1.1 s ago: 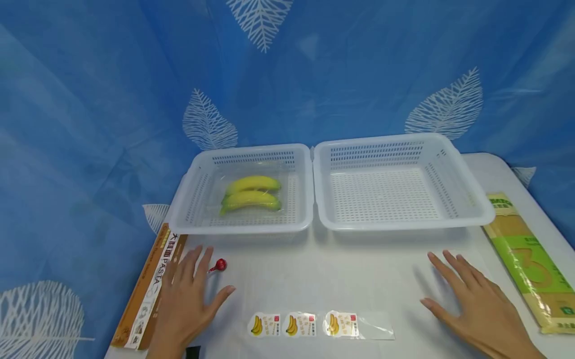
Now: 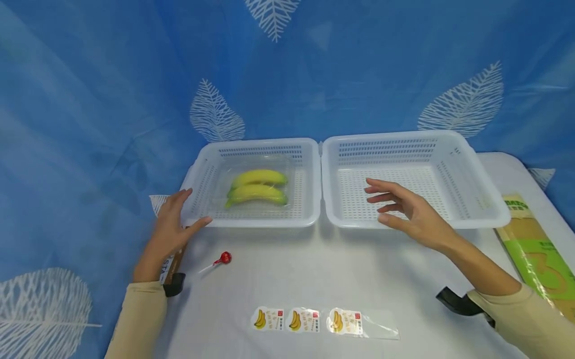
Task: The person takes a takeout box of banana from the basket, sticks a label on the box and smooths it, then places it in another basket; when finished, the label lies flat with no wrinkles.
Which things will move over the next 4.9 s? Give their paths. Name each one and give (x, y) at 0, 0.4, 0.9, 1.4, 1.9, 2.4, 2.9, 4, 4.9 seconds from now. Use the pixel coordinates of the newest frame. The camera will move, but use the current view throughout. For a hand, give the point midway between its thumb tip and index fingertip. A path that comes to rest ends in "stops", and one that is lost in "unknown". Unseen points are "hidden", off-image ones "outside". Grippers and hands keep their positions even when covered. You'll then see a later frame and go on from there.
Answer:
clear takeout box of bananas: (257, 186) (257, 186) (257, 186) (257, 186) (257, 186) (256, 185) (256, 182) (271, 164) (292, 194)
right hand: (375, 200) (332, 186) (300, 172) (286, 164) (277, 168) (272, 171) (273, 170) (302, 149) (332, 176)

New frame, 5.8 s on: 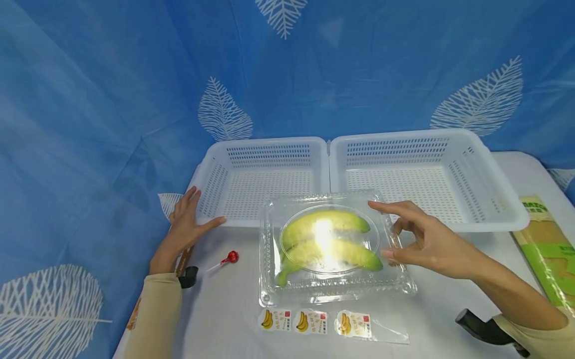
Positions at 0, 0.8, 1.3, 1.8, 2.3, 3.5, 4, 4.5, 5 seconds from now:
clear takeout box of bananas: (330, 246) (340, 281) (342, 283) (342, 275) stops
white backing strip with banana labels: (332, 323) (332, 323) (332, 323) (332, 323) (332, 323) (332, 323) (332, 325) (328, 327) (321, 336)
banana label sticker: (353, 324) (353, 324) (353, 324) (353, 324) (353, 324) (353, 324) (354, 329) (349, 329) (341, 341)
right hand: (381, 230) (388, 270) (385, 274) (386, 266) (384, 264) (395, 262) (398, 265) (399, 270) (400, 278)

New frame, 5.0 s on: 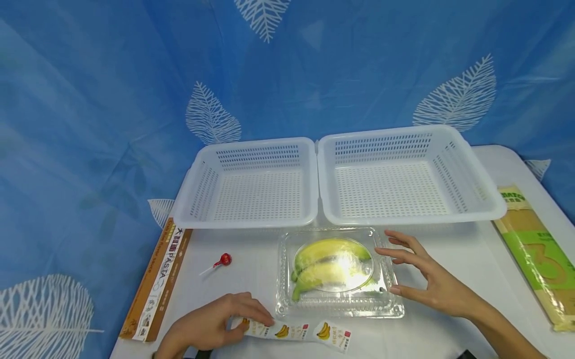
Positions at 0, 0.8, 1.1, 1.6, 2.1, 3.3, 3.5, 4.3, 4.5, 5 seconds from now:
white backing strip with banana labels: (314, 332) (331, 281) (330, 262) (329, 238) (338, 231) (351, 233) (358, 230) stops
banana label sticker: (333, 336) (353, 295) (352, 277) (350, 258) (347, 250) (327, 256) (332, 266) (336, 267) stops
left hand: (260, 328) (289, 254) (292, 234) (284, 207) (324, 253) (308, 251) (315, 259) (325, 272) (326, 274) (329, 283)
right hand: (387, 271) (364, 289) (364, 285) (361, 265) (360, 254) (380, 252) (391, 252) stops

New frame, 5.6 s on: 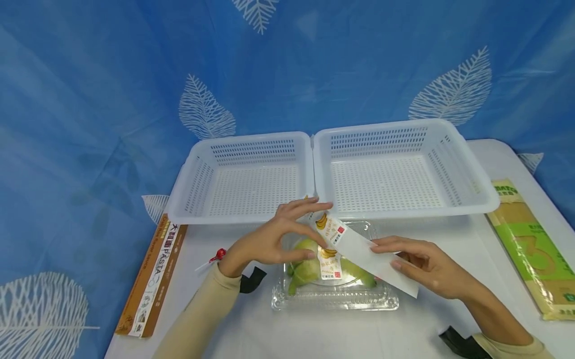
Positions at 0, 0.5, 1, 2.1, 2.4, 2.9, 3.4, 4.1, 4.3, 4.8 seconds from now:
white backing strip with banana labels: (352, 244) (350, 260) (344, 310) (333, 323) stops
left hand: (322, 253) (308, 254) (280, 316) (270, 338) (263, 336) (247, 291) (267, 279) (286, 284) stops
right hand: (387, 258) (399, 263) (404, 293) (397, 285) (401, 284) (449, 231) (472, 200) stops

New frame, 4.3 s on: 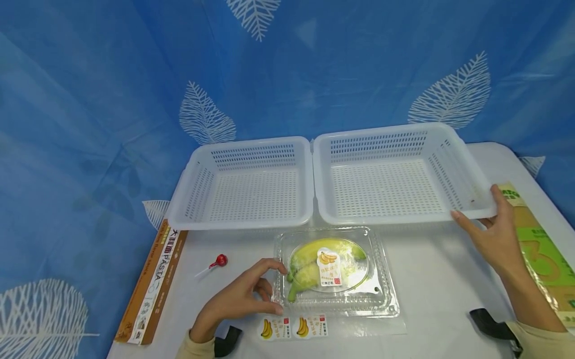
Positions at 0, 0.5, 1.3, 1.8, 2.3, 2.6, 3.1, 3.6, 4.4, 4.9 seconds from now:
clear takeout box of bananas: (332, 268) (332, 270) (328, 280) (322, 264) (337, 227) (353, 210) (364, 199) (375, 182) (388, 170) (392, 169)
banana label sticker: (329, 268) (331, 269) (327, 282) (324, 265) (341, 227) (356, 207) (367, 194) (376, 175) (389, 158) (394, 158)
left hand: (287, 291) (287, 292) (273, 297) (263, 279) (275, 241) (295, 218) (309, 204) (322, 186) (345, 171) (354, 170)

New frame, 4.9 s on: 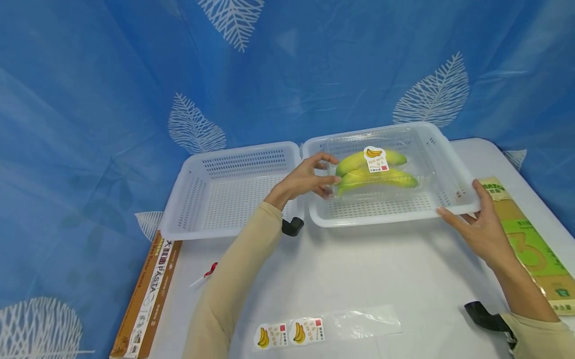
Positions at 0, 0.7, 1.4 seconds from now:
left hand: (341, 172) (350, 178) (351, 181)

